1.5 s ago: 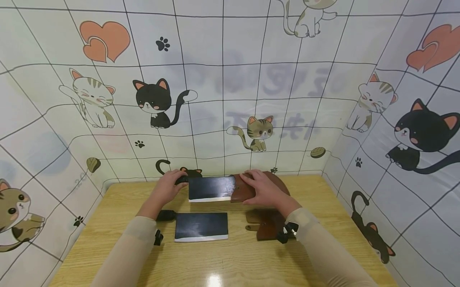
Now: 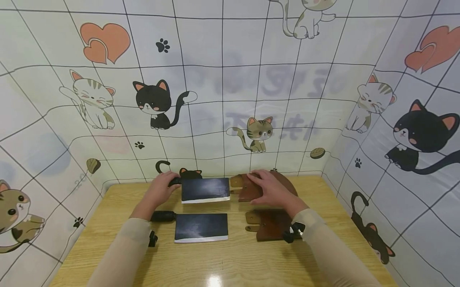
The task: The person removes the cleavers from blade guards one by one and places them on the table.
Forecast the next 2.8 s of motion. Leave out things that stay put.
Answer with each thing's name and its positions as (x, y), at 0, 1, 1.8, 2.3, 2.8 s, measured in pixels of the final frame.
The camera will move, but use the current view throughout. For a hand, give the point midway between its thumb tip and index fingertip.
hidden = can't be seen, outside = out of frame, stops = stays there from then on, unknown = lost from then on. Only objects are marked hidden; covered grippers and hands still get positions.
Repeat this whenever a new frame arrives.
brown leather blade guard: (265, 187) (274, 189) (275, 192) (274, 194) (273, 195)
right hand: (252, 189) (262, 190) (264, 193) stops

